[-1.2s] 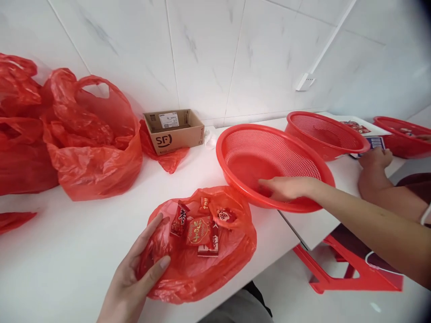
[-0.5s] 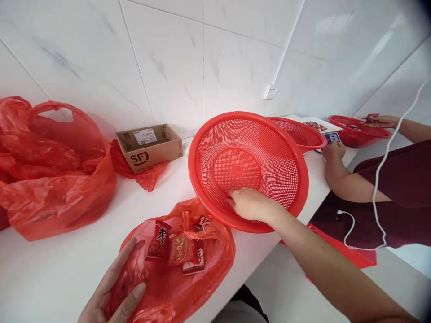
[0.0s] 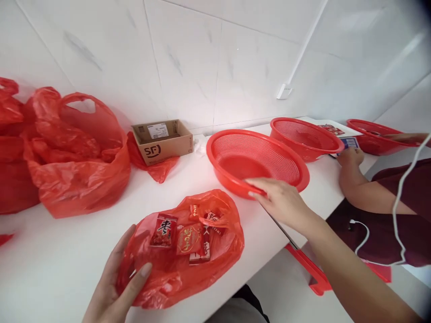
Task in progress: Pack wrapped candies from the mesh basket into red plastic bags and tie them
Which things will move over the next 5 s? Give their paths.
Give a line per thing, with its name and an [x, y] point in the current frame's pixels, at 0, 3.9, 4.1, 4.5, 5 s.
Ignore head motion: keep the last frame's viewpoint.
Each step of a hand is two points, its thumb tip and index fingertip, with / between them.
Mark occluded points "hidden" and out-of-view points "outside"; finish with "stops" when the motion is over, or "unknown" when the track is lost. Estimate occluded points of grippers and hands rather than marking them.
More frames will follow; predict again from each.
red plastic bag: [182, 249] [147, 257] [114, 245] [116, 257] [82, 264]
right hand: [254, 193]/[244, 182] [246, 119]/[236, 121] [217, 72]/[207, 76] unknown

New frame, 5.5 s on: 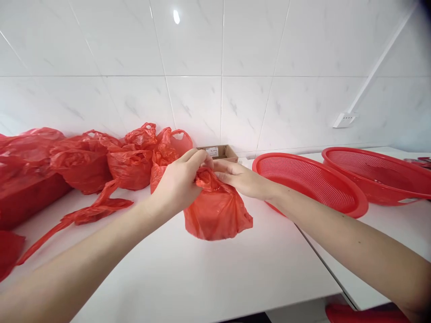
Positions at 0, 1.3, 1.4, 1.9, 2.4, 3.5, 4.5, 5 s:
red plastic bag: [215, 208] [211, 227] [211, 230] [213, 242] [212, 245] [212, 225] stops
left hand: [200, 176]/[210, 172] [176, 206]/[178, 215] [186, 201]/[188, 205] [203, 210]/[201, 218] [202, 216]/[197, 226] [199, 208]/[194, 216] [178, 215]/[175, 215] [212, 209]/[210, 209]
right hand: [213, 172]/[205, 174] [231, 186]/[231, 197] [224, 192]/[225, 201] [223, 217]/[225, 223] [229, 213]/[229, 218] [229, 204]/[231, 205] [242, 199]/[243, 203] [247, 195]/[246, 194]

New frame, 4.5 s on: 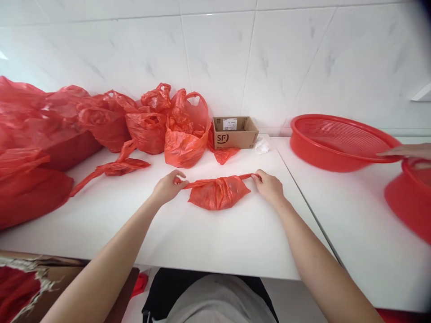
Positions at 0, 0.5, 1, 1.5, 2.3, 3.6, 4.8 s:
red plastic bag: [218, 193] [215, 193] [114, 193] [111, 178] [88, 166] stops
red plastic bag: hidden hidden hidden hidden [178, 114] [181, 88] [247, 183]
left hand: [188, 181]/[185, 181] [220, 180]/[219, 180] [118, 186]/[124, 184] [114, 168]/[113, 164] [186, 125]/[187, 121] [176, 84]/[181, 86] [233, 171]/[235, 165]
right hand: [254, 176]/[255, 181] [260, 173]/[260, 172] [256, 177]/[256, 177] [255, 177]/[256, 179] [255, 177]/[254, 181] [253, 174]/[253, 178] [253, 177]/[257, 169]

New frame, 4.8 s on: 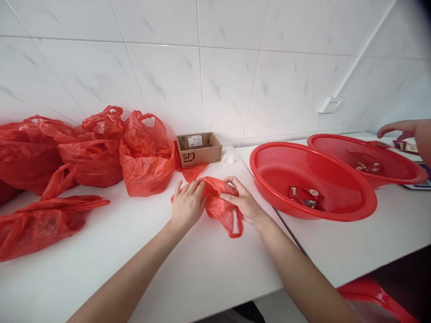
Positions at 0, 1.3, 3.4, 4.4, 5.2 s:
red plastic bag: [217, 202] [190, 215] [216, 202] [201, 200] [203, 202]
left hand: [202, 191]/[204, 183] [147, 234]/[156, 223] [189, 203]/[191, 198] [184, 207]/[184, 194] [183, 205]/[183, 196]
right hand: [220, 196]/[223, 187] [227, 194]/[224, 185] [265, 172]/[265, 169] [218, 191]/[212, 194] [209, 194]/[207, 191]

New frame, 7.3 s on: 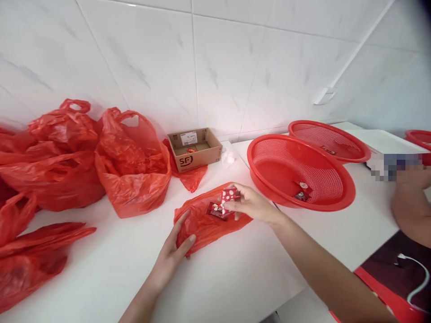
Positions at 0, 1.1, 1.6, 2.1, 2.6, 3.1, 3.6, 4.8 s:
red and white wrapped candies: [230, 196] [220, 210] [217, 228] [216, 220] [216, 224] stops
red and black wrapped candies: [303, 191] [303, 191] [303, 191] [303, 191] [303, 191] [301, 194] [297, 191] [232, 205]
right hand: [225, 204]/[228, 198] [222, 209]/[216, 199] [221, 234]/[210, 213] [224, 211]/[216, 201] [246, 202]/[238, 189] [298, 199]/[295, 191] [296, 194]/[297, 190] [228, 189]/[220, 191]

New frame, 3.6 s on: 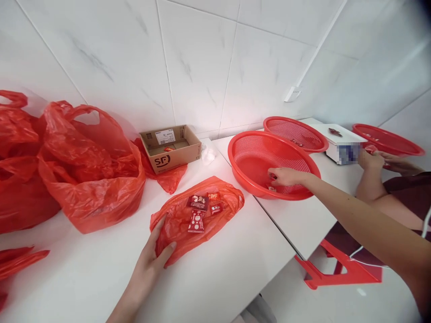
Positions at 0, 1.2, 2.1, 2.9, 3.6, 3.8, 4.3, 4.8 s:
red plastic bag: [197, 216] [194, 220] [195, 216] [192, 221] [165, 215] [163, 227] [157, 256] [132, 292]
red mesh basket: [273, 165] [273, 165] [276, 174] [311, 190] stops
red and black wrapped candies: [273, 183] [214, 203] [213, 207] [213, 207] hidden hidden hidden hidden
left hand: [175, 234]/[164, 215] [175, 237]/[166, 216] [173, 234]/[165, 215] [157, 243]/[141, 228] outside/[9, 201] [6, 195]/[18, 194] [176, 211]/[173, 156] [146, 184]/[157, 218]
right hand: [272, 186]/[273, 182] [207, 188]/[201, 191] [264, 211]/[251, 196] [232, 202]/[231, 192] [245, 133]/[242, 129] [239, 133]/[235, 129] [147, 150]/[148, 149] [166, 208]/[165, 203]

